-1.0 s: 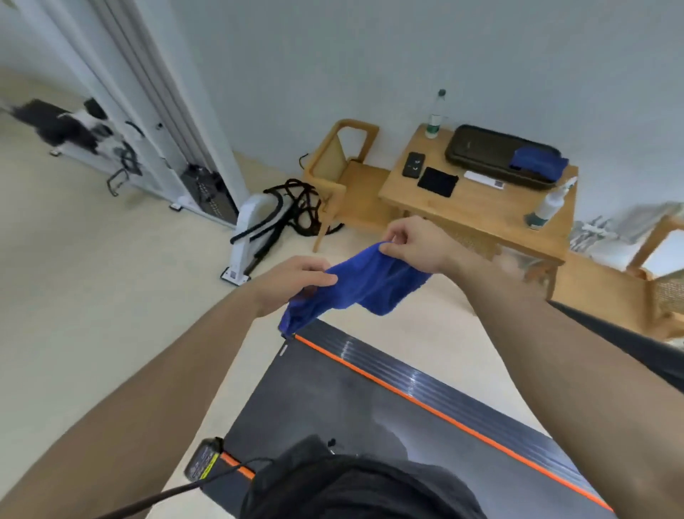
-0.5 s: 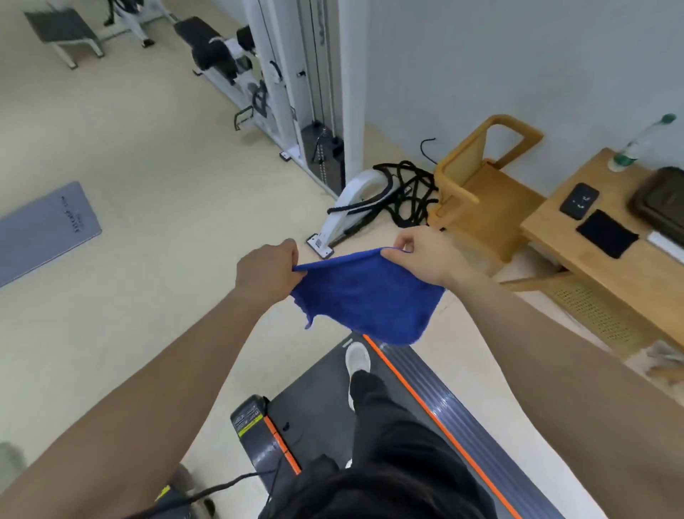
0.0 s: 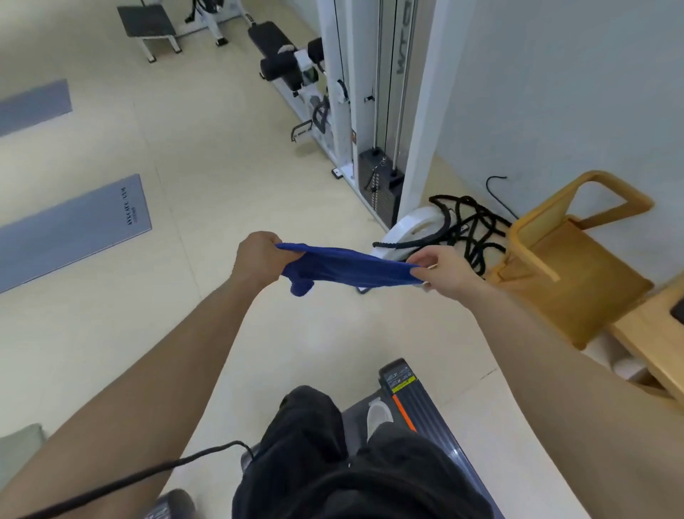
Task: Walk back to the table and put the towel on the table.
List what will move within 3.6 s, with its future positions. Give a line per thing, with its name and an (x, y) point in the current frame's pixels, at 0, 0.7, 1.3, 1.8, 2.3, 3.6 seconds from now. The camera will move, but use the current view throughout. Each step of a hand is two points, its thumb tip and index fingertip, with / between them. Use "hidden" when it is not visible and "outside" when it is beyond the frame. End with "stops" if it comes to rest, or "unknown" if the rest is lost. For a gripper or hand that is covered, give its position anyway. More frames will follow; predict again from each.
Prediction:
blue towel: (347, 268) (355, 226) (470, 222) (570, 246) (674, 302) outside
left hand: (298, 252)/(279, 258) (358, 212)/(361, 209) (481, 201)/(491, 201) (604, 244)/(615, 249) outside outside
right hand: (414, 271)/(408, 268) (375, 213)/(375, 213) (488, 208)/(497, 207) (599, 254)/(606, 249) (671, 341)/(664, 336) outside

